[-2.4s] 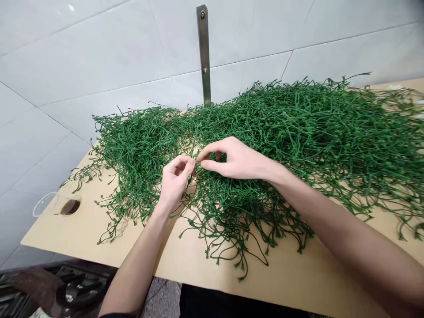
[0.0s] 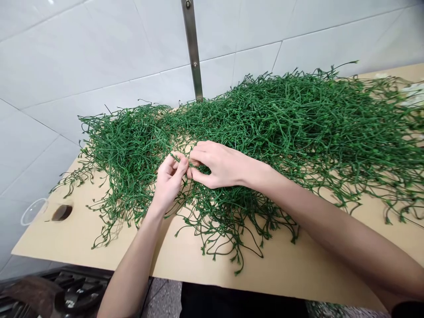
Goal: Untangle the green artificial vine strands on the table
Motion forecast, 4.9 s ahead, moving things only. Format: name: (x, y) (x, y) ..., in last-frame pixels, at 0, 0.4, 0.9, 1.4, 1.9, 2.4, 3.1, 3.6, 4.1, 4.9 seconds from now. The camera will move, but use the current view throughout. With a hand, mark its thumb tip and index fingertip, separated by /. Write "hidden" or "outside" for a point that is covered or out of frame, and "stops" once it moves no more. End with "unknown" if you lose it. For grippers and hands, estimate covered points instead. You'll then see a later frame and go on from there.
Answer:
green artificial vine strand: (185, 163) (187, 164) (182, 161) (176, 158) (180, 159) (185, 162) (184, 164) (185, 162) (160, 158) (180, 154)
left hand: (189, 158)/(187, 164) (189, 159)/(189, 163) (197, 163)/(188, 157) (176, 150)/(171, 152) (187, 156)/(177, 157) (193, 162)/(188, 163) (193, 163)/(192, 165) (190, 165)/(194, 165) (164, 150)/(166, 152) (182, 159)/(173, 137)
right hand: (191, 169)/(197, 172) (196, 168)/(198, 177) (192, 168)/(200, 174) (196, 157)/(189, 158) (193, 160)/(194, 167) (195, 173)/(194, 168) (192, 178)/(206, 179) (194, 173)/(210, 176) (199, 162)/(201, 170) (181, 154)/(182, 158)

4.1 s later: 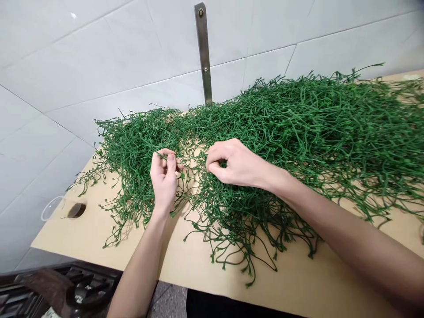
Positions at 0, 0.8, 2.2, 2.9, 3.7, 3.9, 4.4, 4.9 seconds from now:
green artificial vine strand: (172, 163) (192, 159) (186, 155) (190, 160) (196, 162) (194, 163) (188, 159) (192, 161)
left hand: (177, 154)/(177, 157) (194, 164)/(186, 142) (187, 157)/(185, 157) (199, 161)/(196, 162) (205, 168)/(200, 168) (203, 165)/(195, 164) (196, 160)/(193, 164) (201, 163)/(196, 166)
right hand: (211, 167)/(212, 176) (193, 159)/(194, 163) (199, 162)/(194, 157) (202, 167)/(197, 160) (207, 168)/(213, 177) (208, 169)/(206, 177) (201, 169)/(198, 171) (205, 169)/(208, 179)

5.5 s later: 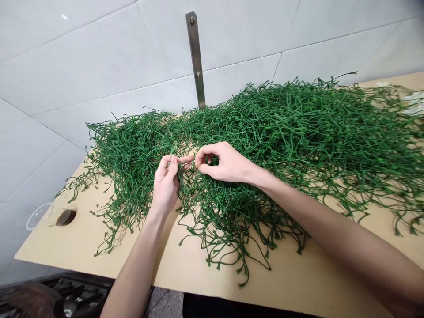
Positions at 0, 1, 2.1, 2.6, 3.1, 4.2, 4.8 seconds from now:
green artificial vine strand: (180, 163) (186, 163) (191, 161) (189, 162) (191, 162) (194, 162) (195, 164)
left hand: (179, 155)/(180, 162) (194, 167)/(189, 165) (194, 167)/(189, 160) (190, 165)/(186, 160) (192, 167)/(187, 157) (196, 171)/(191, 157) (197, 168)/(194, 168)
right hand: (201, 168)/(196, 170) (196, 170)/(210, 178) (195, 166)/(195, 171) (194, 170)/(191, 166) (195, 172)/(195, 169) (198, 169)/(198, 173) (199, 171)/(201, 182)

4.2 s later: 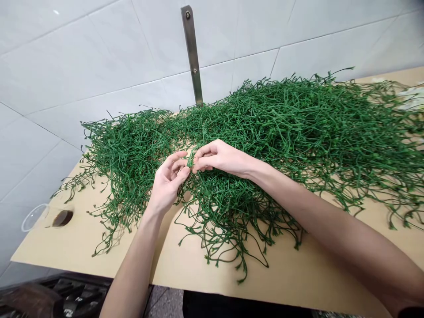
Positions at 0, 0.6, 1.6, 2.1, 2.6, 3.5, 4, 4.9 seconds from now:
green artificial vine strand: (191, 160) (192, 162) (189, 165) (184, 164) (187, 163) (139, 162) (148, 157) (191, 160)
left hand: (193, 169)/(188, 155) (194, 167)/(192, 166) (195, 169)/(190, 164) (180, 160)/(183, 155) (193, 172)/(186, 158) (147, 151)/(144, 158) (158, 155)/(155, 149) (192, 169)/(188, 162)
right hand: (195, 167)/(195, 171) (196, 169)/(198, 180) (197, 171)/(197, 178) (190, 159)/(193, 167) (188, 167)/(192, 174) (220, 103)/(220, 99) (221, 103)/(232, 96) (194, 171)/(201, 178)

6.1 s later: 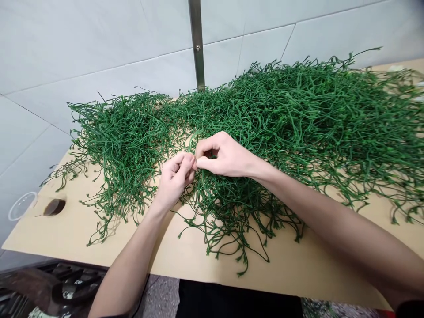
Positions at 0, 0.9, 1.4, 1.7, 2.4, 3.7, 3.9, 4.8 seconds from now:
green artificial vine strand: (193, 154) (189, 151) (192, 150) (189, 147) (154, 142) (169, 151) (169, 151) (176, 160)
left hand: (193, 155)/(193, 171) (191, 152)/(183, 175) (196, 155)/(186, 173) (198, 156)/(188, 172) (160, 137)/(168, 157) (191, 157)/(175, 148) (193, 159)/(175, 150) (197, 163)/(180, 157)
right hand: (200, 161)/(201, 170) (198, 163)/(197, 171) (192, 162)/(202, 166) (192, 161)/(201, 166) (210, 149)/(200, 155) (196, 163)/(193, 162) (196, 162)/(193, 160) (199, 164)/(203, 177)

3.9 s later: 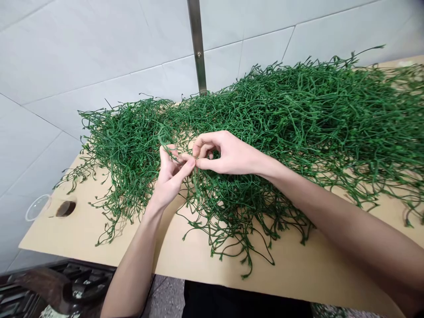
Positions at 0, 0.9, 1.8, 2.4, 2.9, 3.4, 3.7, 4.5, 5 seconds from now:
green artificial vine strand: (172, 155) (179, 162) (176, 159) (176, 157) (168, 153) (176, 154) (175, 157) (179, 162) (171, 160)
small green leaf sprig: (197, 182) hidden hidden hidden (184, 171) hidden hidden hidden hidden
left hand: (196, 162)/(178, 153) (199, 166)/(183, 160) (199, 160)/(186, 161) (200, 160)/(185, 160) (183, 149)/(173, 149) (193, 155)/(183, 147) (193, 156)/(183, 149) (200, 161)/(190, 156) unknown
right hand: (198, 164)/(196, 162) (202, 166)/(205, 179) (201, 167)/(199, 175) (201, 165)/(198, 177) (201, 155)/(199, 162) (194, 155)/(203, 168) (195, 161)/(199, 170) (203, 164)/(204, 172) (192, 165)/(195, 169)

